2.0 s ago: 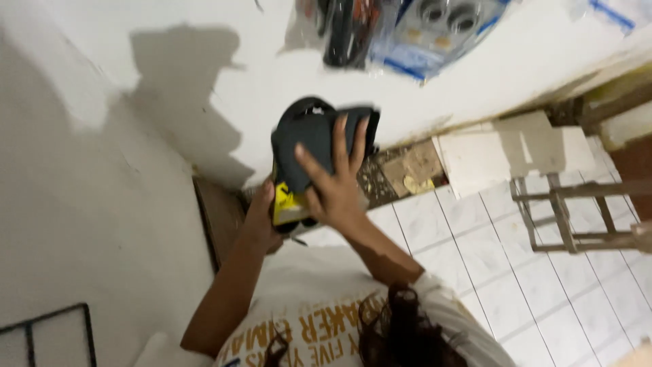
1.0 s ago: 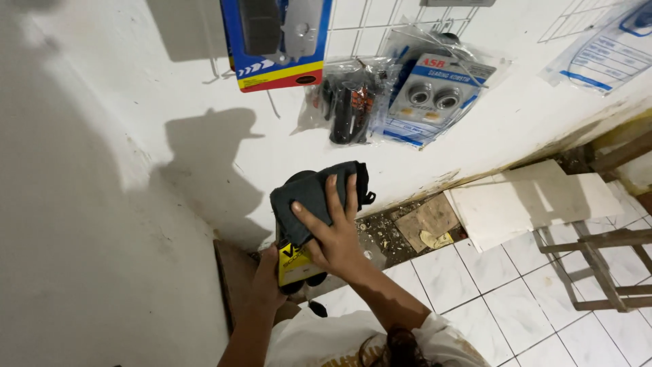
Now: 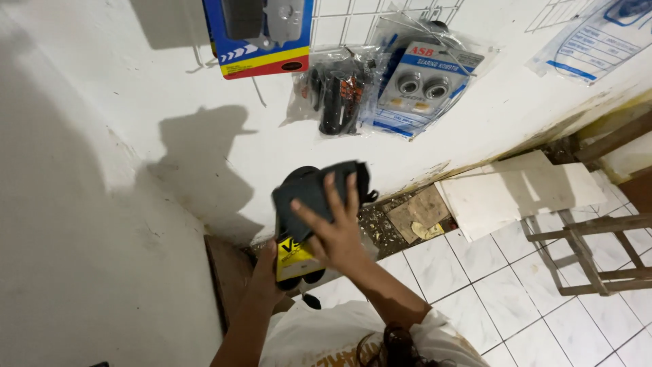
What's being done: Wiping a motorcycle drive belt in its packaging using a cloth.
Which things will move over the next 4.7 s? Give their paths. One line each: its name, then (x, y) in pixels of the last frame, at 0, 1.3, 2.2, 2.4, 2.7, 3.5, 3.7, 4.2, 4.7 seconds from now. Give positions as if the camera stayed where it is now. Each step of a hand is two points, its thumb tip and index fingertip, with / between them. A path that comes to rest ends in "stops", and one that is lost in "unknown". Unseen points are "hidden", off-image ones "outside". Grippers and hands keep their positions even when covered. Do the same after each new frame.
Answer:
drive belt in yellow and black sleeve: (302, 230) (295, 226) (305, 224) (305, 227) (296, 222) (306, 231) (301, 225) (289, 224) (300, 224)
dark grey folded cloth: (320, 198) (308, 216) (326, 202) (313, 208) (315, 209) (322, 196) (327, 209) (321, 209) (327, 205)
left hand: (269, 242)/(292, 234) (266, 237)/(289, 227) (277, 232)/(299, 222) (279, 236)/(296, 226) (265, 234)/(293, 228) (277, 240)/(297, 231) (271, 238)/(297, 232) (259, 235)/(285, 223) (269, 238)/(292, 226)
right hand: (306, 226)/(296, 202) (299, 242)/(286, 224) (308, 228)/(306, 203) (300, 236)/(290, 213) (304, 236)/(293, 215) (312, 222)/(299, 199) (305, 227)/(307, 210) (310, 228)/(303, 208) (311, 230)/(307, 208)

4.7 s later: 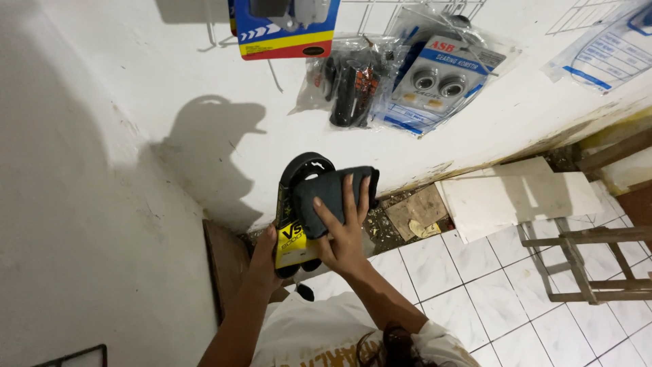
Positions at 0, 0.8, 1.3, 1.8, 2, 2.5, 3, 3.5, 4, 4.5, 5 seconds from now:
dark grey folded cloth: (334, 199) (335, 179) (330, 189) (319, 195) (345, 190) (341, 185) (338, 179) (336, 183) (336, 182) (333, 186) (305, 216)
left hand: (271, 228)/(294, 217) (278, 230)/(298, 226) (276, 231)/(298, 226) (264, 226)/(287, 214) (261, 227)/(288, 217) (270, 227)/(296, 218) (266, 225)/(291, 216) (266, 228)/(291, 215) (258, 226)/(286, 216) (257, 226)/(281, 215) (257, 227)/(280, 215)
right hand: (316, 222)/(314, 200) (319, 201)/(315, 175) (313, 211)/(310, 188) (305, 220)/(297, 199) (326, 209)/(326, 186) (322, 208)/(321, 184) (324, 202)/(318, 178) (313, 204)/(317, 177) (319, 208)/(316, 179) (324, 214)/(313, 185) (298, 242)/(284, 228)

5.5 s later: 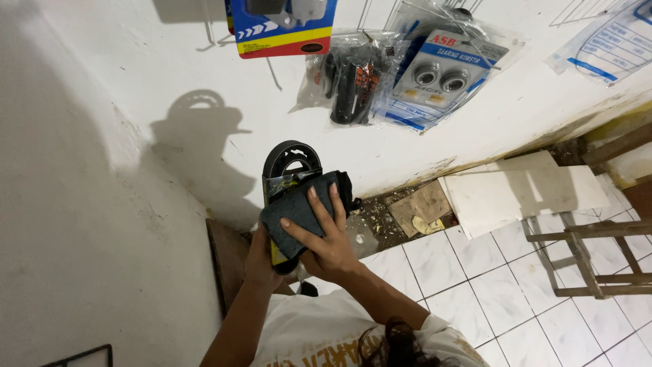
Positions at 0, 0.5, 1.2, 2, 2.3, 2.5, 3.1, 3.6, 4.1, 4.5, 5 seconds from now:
drive belt in yellow and black sleeve: (292, 208) (291, 208) (290, 207) (291, 204) (298, 214) (286, 207) (281, 204) (283, 197) (287, 204) (299, 209) (304, 208)
dark grey folded cloth: (306, 212) (305, 211) (304, 210) (297, 220) (317, 195) (301, 226) (289, 241) (290, 246) (296, 238) (311, 195) (319, 201)
left hand: (258, 221)/(283, 211) (257, 218)/(283, 208) (257, 218)/(282, 209) (258, 222)/(281, 211) (264, 225)/(289, 215) (254, 221)/(278, 211) (243, 217)/(275, 207) (251, 220)/(285, 213) (251, 230)/(279, 217) (269, 229)/(292, 217) (268, 227)/(292, 216)
right hand: (295, 237)/(284, 223) (295, 236)/(283, 221) (290, 237)/(281, 221) (289, 251)/(275, 236) (300, 217)/(297, 194) (288, 258)/(280, 237) (284, 269)/(267, 253) (284, 274)/(270, 258) (290, 265)/(273, 246) (298, 221)/(290, 193) (311, 229)/(300, 202)

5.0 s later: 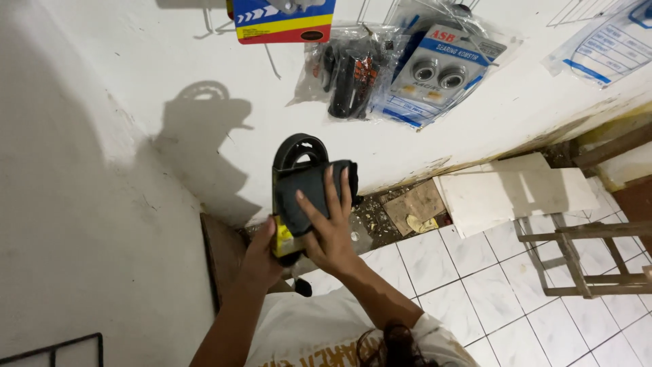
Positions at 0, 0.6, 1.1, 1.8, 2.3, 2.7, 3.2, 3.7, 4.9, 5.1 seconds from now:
drive belt in yellow and black sleeve: (301, 202) (302, 197) (269, 189) (275, 193) (302, 208) (279, 198) (277, 196) (300, 213) (291, 212) (290, 208)
dark grey folded cloth: (316, 195) (311, 210) (292, 241) (286, 234) (311, 179) (287, 224) (293, 221) (315, 187) (306, 188) (299, 214)
left hand: (264, 220)/(288, 210) (265, 216)/(288, 209) (240, 204)/(273, 190) (240, 210)/(274, 198) (274, 223)/(297, 217) (255, 213)/(283, 207) (255, 207)/(276, 196) (269, 224)/(295, 218) (263, 222)/(282, 210) (258, 215)/(280, 209)
right hand: (308, 222)/(297, 195) (299, 230)/(293, 212) (290, 267)/(270, 257) (279, 267)/(268, 254) (300, 206)/(290, 178) (266, 273)/(269, 234) (275, 246)/(279, 221) (297, 210)/(296, 182) (278, 221)/(279, 191) (278, 244)/(273, 221)

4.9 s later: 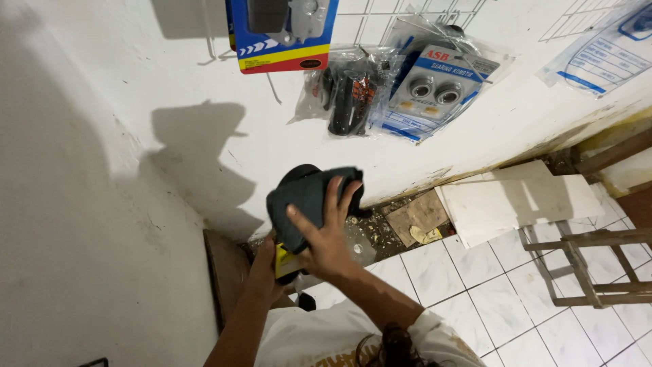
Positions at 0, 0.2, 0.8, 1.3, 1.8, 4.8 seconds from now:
drive belt in yellow and black sleeve: (297, 228) (297, 224) (297, 223) (299, 223) (305, 227) (337, 208)
dark grey folded cloth: (313, 205) (306, 230) (304, 239) (313, 234) (332, 196) (349, 217)
left hand: (271, 238)/(288, 226) (266, 232)/(286, 225) (264, 232)/(286, 224) (264, 235)/(288, 221) (276, 238)/(300, 227) (266, 236)/(268, 221)
right hand: (286, 238)/(287, 208) (286, 261)/(281, 238) (283, 272)/(278, 246) (294, 260)/(287, 239) (315, 214)/(315, 195) unknown

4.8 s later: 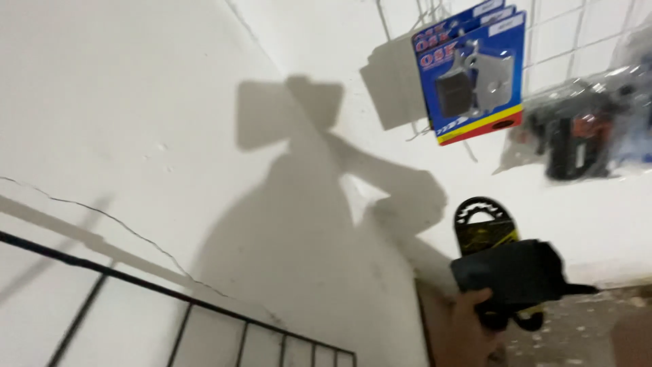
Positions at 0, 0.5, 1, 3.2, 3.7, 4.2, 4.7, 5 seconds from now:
drive belt in yellow and black sleeve: (492, 262) (434, 255) (426, 252) (431, 253) (436, 257) (427, 257) (419, 258) (428, 264)
dark grey folded cloth: (508, 274) (443, 269) (436, 265) (445, 267) (448, 273) (434, 270) (428, 280) (438, 277)
left hand: (410, 280)/(412, 266) (424, 282)/(423, 261) (418, 281)/(418, 260) (431, 282)/(419, 254) (434, 286)/(423, 258) (426, 287)/(416, 261) (385, 271)/(411, 258) (398, 272)/(423, 265)

